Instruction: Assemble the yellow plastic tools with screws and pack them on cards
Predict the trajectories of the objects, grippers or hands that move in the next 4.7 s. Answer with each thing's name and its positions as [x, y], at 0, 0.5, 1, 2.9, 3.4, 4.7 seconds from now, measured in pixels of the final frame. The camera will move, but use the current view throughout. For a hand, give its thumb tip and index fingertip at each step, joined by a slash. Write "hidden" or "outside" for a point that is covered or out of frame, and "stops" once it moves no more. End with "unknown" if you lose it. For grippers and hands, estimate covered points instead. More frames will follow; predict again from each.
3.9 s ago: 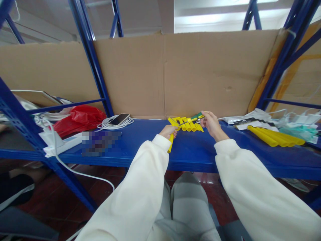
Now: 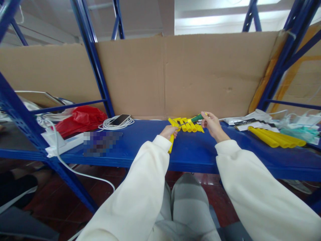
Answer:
right hand: [199, 110]/[202, 114] [199, 111]/[201, 115] [200, 110]/[201, 115] [197, 110]/[201, 116] [200, 108]/[202, 115] [194, 117]/[198, 120]

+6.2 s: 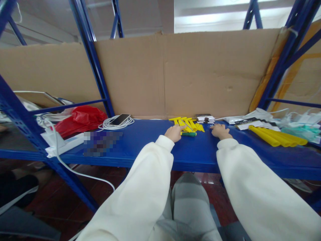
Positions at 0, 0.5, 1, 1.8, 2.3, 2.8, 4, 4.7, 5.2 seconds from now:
yellow plastic scraper tool: [183, 127] [185, 127] [184, 127] [184, 126] [184, 124] [186, 121] [186, 123] [182, 132] [183, 133]
left hand: [178, 132]/[186, 126] [181, 132]/[188, 127] [180, 132]/[188, 128] [181, 130]/[187, 126] [181, 130]/[187, 125] [182, 131]/[190, 122] [181, 130]/[190, 121] [188, 131]/[183, 117] [188, 132]/[184, 118]
right hand: [212, 130]/[209, 128] [207, 131]/[206, 131] [206, 131]/[206, 131] [188, 127]/[190, 129] [188, 126]/[189, 124] [188, 121]/[191, 121] [199, 118]/[195, 117] [217, 128]/[214, 127] [214, 128]/[213, 128]

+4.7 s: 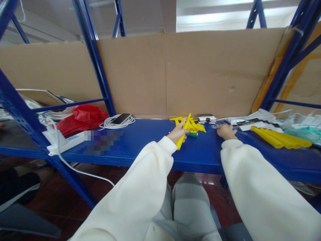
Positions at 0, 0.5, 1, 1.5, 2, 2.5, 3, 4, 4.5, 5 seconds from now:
right hand: [218, 129]/[215, 128] [215, 128]/[214, 128] [212, 129]/[213, 130] [211, 130]/[214, 129] [211, 130]/[212, 127] [211, 129]/[212, 128] [209, 130]/[210, 128] [212, 132]/[208, 132] stops

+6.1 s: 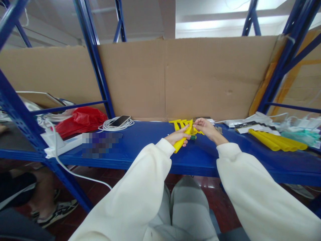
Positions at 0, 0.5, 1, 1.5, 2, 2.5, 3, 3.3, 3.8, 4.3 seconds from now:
green and yellow screwdriver: [192, 138] [192, 138] [192, 138] [192, 138] [192, 138] [192, 138] [189, 136] [190, 135] [196, 123] [200, 118]
yellow plastic scraper tool: [183, 138] [183, 137] [183, 137] [183, 137] [183, 137] [182, 136] [179, 133] [179, 133] stops
left hand: [190, 137]/[188, 124] [190, 137]/[188, 124] [192, 135]/[189, 123] [191, 136]/[189, 124] [192, 136]/[190, 123] [192, 135]/[190, 122] [186, 129]/[181, 118] [185, 129]/[180, 118] [183, 130]/[179, 120] [183, 131]/[178, 121]
right hand: [190, 126]/[196, 123] [190, 125]/[196, 123] [191, 123]/[197, 122] [189, 125]/[196, 122] [189, 124]/[193, 122] [189, 123]/[190, 125] [188, 140]/[191, 136] [188, 138]/[190, 135] [194, 118]/[198, 121] [204, 111]/[205, 117]

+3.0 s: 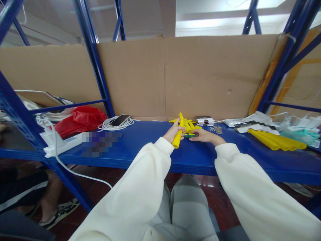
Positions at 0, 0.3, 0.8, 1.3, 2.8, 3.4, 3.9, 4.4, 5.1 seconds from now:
green and yellow screwdriver: [189, 135] [189, 134] [196, 122] [200, 118] stops
right hand: [188, 139]/[191, 136] [188, 137]/[189, 135] [194, 118]/[198, 121] [204, 111]/[205, 116] stops

